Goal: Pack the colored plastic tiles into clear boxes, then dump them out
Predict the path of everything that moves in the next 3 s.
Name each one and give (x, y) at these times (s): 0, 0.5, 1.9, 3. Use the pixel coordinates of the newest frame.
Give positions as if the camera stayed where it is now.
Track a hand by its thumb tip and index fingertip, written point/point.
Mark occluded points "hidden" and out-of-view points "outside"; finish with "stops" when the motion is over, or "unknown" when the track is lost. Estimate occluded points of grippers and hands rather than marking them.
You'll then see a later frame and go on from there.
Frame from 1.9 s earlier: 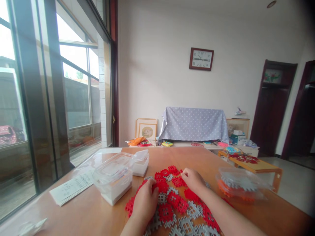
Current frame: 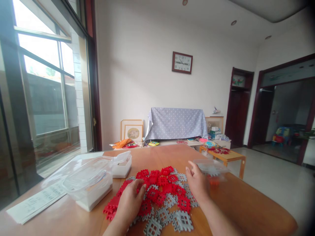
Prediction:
clear lid of gray-tile box: (211, 164) (211, 164) (190, 153) (144, 174)
right hand: (189, 169)/(189, 163) (200, 173)/(200, 169) (187, 176)/(188, 176) (193, 174)/(192, 177)

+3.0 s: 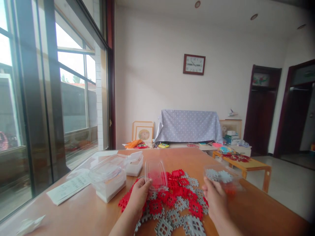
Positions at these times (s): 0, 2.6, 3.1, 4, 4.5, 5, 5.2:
clear plastic box for gray tiles: (220, 176) (175, 172) (182, 168) (154, 174) (150, 160) (139, 157) (138, 157)
clear lid of gray-tile box: (156, 174) hidden (148, 174) (154, 177) (150, 162) (139, 159) (138, 159)
right hand: (205, 179)/(204, 182) (178, 176)/(178, 169) (183, 174)/(185, 165) (163, 175)/(164, 171) (157, 160)/(159, 161) (147, 150)/(148, 155) (148, 150)/(146, 155)

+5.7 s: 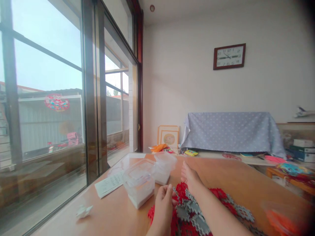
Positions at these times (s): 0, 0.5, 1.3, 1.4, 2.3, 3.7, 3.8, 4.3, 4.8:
clear plastic box for orange tiles: (284, 221) (284, 221) (275, 203) (251, 198) (207, 202) (227, 186) (229, 185) (234, 177) (206, 190)
clear lid of orange-tile box: (286, 214) (286, 214) (270, 195) (246, 189) (204, 194) (180, 186) (181, 187) (183, 186) (197, 192)
left hand: (171, 184)/(172, 190) (182, 189)/(180, 193) (191, 194)/(187, 199) (194, 196)/(190, 198) (187, 194)/(191, 193) (171, 184)/(177, 186) (172, 185)/(178, 187) (173, 184)/(179, 187) (184, 188)/(190, 187)
right hand: (183, 161)/(181, 165) (246, 198)/(247, 188) (254, 209)/(255, 211) (238, 208)/(238, 210) (225, 191)/(216, 193) (225, 198)/(230, 182) (226, 197)/(230, 182) (240, 191)/(250, 181) (230, 192)/(224, 188)

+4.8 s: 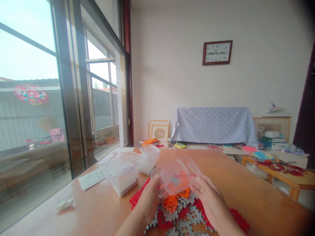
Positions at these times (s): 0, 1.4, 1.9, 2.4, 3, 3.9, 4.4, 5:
pile of interlocking plastic tiles: (182, 213) (182, 213) (182, 213) (180, 209) (178, 206) stops
clear plastic box for orange tiles: (177, 176) (137, 154) (128, 161) (127, 154) stops
clear lid of orange-tile box: (170, 178) (137, 157) (127, 164) (127, 156) stops
right hand: (199, 177)/(196, 175) (147, 151)/(148, 154) (139, 152)/(142, 158) unknown

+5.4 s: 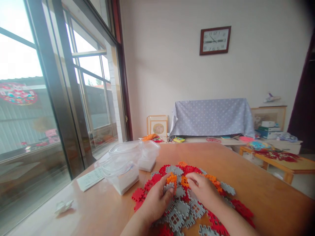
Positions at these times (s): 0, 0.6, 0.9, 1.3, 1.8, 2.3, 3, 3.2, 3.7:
pile of interlocking plastic tiles: (181, 200) (177, 188) (173, 186) (177, 192) (179, 192) (181, 193) (178, 195) (180, 195) (183, 199)
left hand: (174, 190)/(172, 178) (182, 205)/(183, 193) (180, 204)/(182, 193) (187, 218)/(179, 191) (182, 202)/(167, 179) (189, 224)/(187, 193) (172, 196)/(172, 184) (169, 186)/(169, 184) (162, 177)/(159, 175)
right hand: (189, 180)/(186, 181) (166, 166)/(167, 163) (163, 172)/(165, 170) (171, 170)/(170, 170) (184, 158)/(183, 162) unknown

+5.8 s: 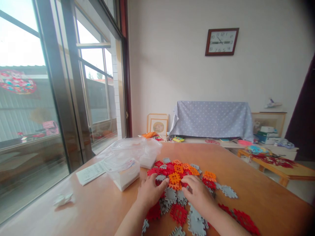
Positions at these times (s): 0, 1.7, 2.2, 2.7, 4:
pile of interlocking plastic tiles: (178, 193) (181, 191) (181, 186) (181, 187) (184, 188)
left hand: (167, 180)/(160, 177) (164, 185)/(160, 173) (173, 214)/(170, 182) (167, 197)/(168, 186) (180, 203)/(176, 183)
right hand: (186, 187)/(181, 182) (193, 172)/(190, 171) (170, 173)/(172, 161) (174, 177)/(172, 172) (180, 169)/(180, 169)

